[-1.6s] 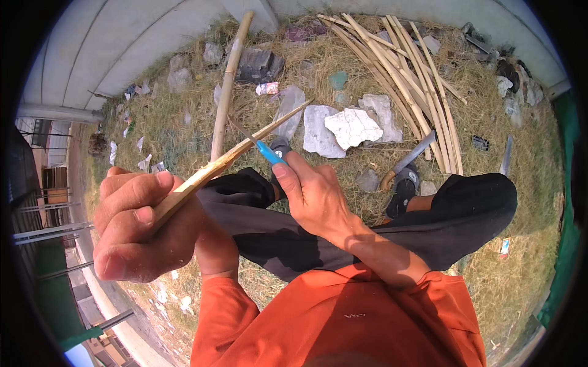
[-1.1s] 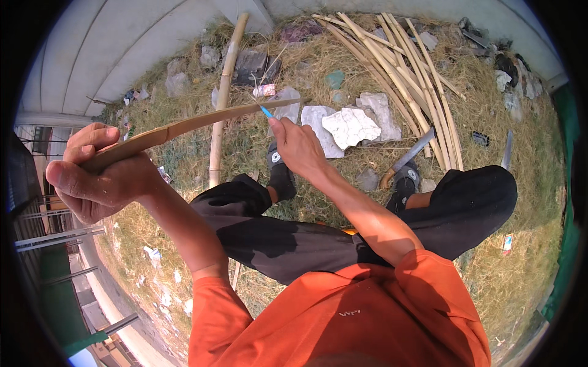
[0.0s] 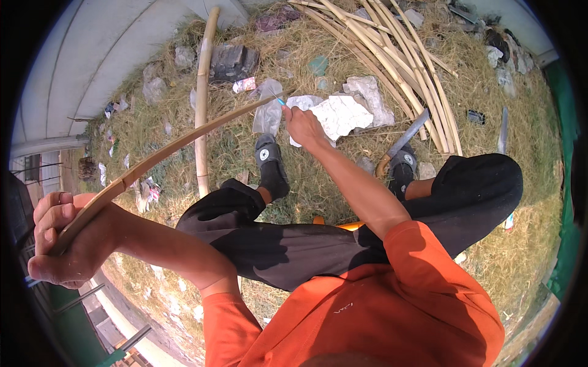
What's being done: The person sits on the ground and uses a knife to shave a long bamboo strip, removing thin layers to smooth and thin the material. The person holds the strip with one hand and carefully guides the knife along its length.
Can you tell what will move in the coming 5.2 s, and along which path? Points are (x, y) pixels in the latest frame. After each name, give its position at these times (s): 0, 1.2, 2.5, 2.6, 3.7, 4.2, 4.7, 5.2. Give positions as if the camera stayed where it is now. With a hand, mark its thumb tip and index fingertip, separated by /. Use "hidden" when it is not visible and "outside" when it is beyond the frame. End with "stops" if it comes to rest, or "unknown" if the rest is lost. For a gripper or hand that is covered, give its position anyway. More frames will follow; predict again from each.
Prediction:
long flat bamboo strip: (179, 143) (100, 182) (117, 171) (116, 174) (126, 190) (125, 181) (141, 137) (137, 170)
blue-handled utility knife: (281, 102) (60, 251) (78, 251) (81, 250) (125, 195) (229, 137) (238, 129) (204, 161)
right hand: (286, 105)/(294, 118) (91, 289)/(134, 274) (119, 296)/(175, 283) (125, 285)/(180, 276) (163, 223)/(214, 217) (241, 151)/(265, 163) (249, 149)/(267, 161) (225, 180)/(246, 186)

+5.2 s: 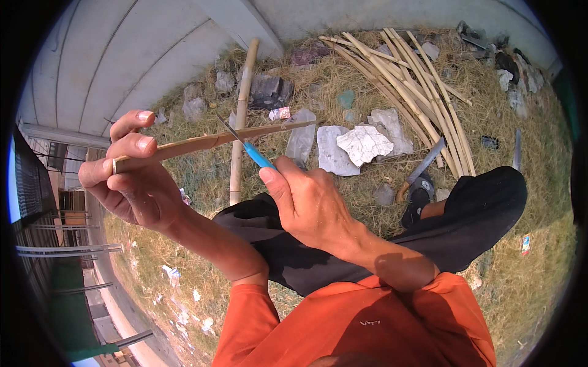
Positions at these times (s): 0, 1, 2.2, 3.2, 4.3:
long flat bamboo strip: (221, 139) (213, 153) (211, 148) (208, 131) (215, 164)
blue-handled utility knife: (255, 155) (245, 169) (270, 148) (338, 161) (331, 174)
left hand: (113, 193)/(111, 160) (116, 218)/(117, 190) (107, 202)/(111, 179) (97, 177)/(107, 148) (106, 228)/(120, 200)
right hand: (271, 169)/(285, 180) (251, 187)/(269, 191) (279, 159)/(291, 167) (338, 164)/(342, 174) (330, 177)/(339, 186)

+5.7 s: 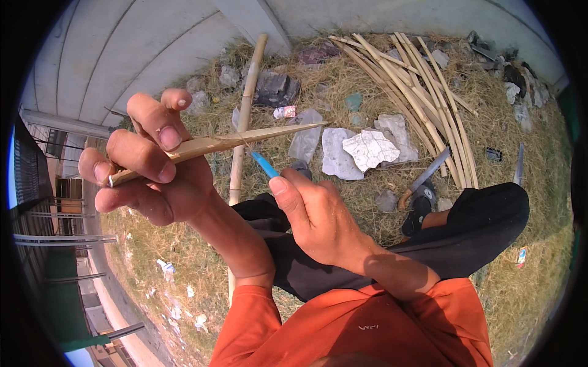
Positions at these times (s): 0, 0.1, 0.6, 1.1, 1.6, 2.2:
blue-handled utility knife: (264, 164) (273, 159) (255, 183) (266, 179) (259, 178) (290, 155)
left hand: (100, 220)/(111, 179) (97, 222)/(107, 183) (95, 225)/(106, 185) (95, 227)/(104, 194) (96, 224)/(100, 186) (102, 223)/(108, 180)
right hand: (277, 180)/(288, 196) (281, 177)/(290, 191) (271, 198)/(288, 212) (270, 199)/(285, 206) (270, 191)/(284, 193) (293, 168)/(303, 177)

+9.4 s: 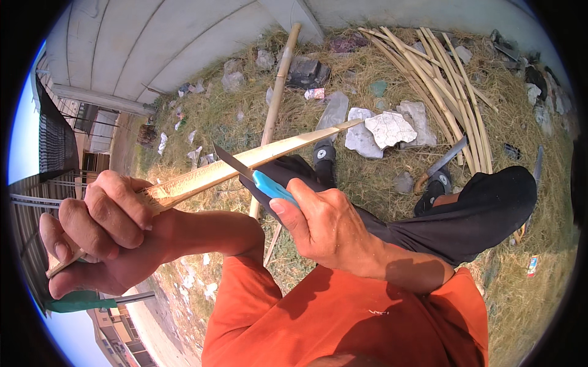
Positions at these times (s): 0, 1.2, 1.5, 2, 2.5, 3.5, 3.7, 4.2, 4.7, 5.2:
long flat bamboo strip: (234, 165) (262, 158) (263, 169) (254, 160) (260, 152) (249, 188) (247, 179) (197, 178) (146, 204) (164, 202)
blue-handled utility knife: (268, 185) (342, 144) (298, 184) (384, 149) (309, 159) (312, 186) (317, 176) (336, 147) (192, 209) (268, 178)
left hand: (58, 292)/(71, 255) (63, 303)/(73, 263) (76, 326)/(85, 288) (60, 304)/(69, 263) (47, 289)/(62, 250) (71, 328)/(87, 298) (68, 325)/(82, 291) (54, 301)/(59, 251) (45, 262)/(58, 218) (51, 284)/(71, 241)
right hand: (279, 202)/(304, 203) (341, 163)/(348, 177) (304, 197)/(322, 203) (382, 155)/(383, 172) (321, 170)/(333, 186) (310, 205)/(325, 217) (328, 189)/(339, 203) (338, 159)/(345, 174) (223, 238)/(257, 234) (283, 197)/(303, 212)

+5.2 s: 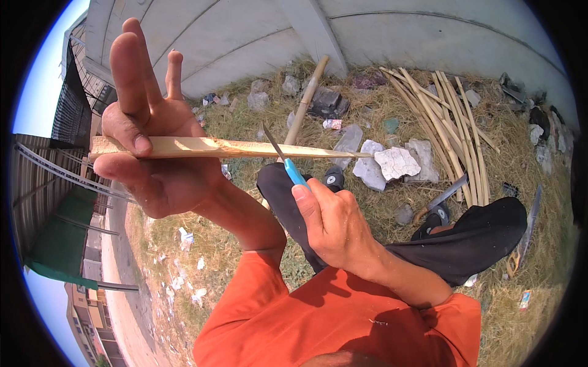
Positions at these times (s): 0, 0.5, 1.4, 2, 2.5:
long flat bamboo strip: (239, 149) (265, 140) (290, 118) (290, 105) (313, 88)
blue-handled utility knife: (294, 172) (353, 167) (352, 170) (337, 146) (386, 184)
left hand: (90, 187)/(142, 156) (85, 164)/(110, 116) (188, 95)/(222, 91) (196, 75)/(213, 52) (270, 30)/(279, 37)
right hand: (305, 187)/(316, 207) (354, 178)/(355, 180) (350, 176)/(356, 187) (342, 154)/(346, 170) (385, 186)/(387, 198)

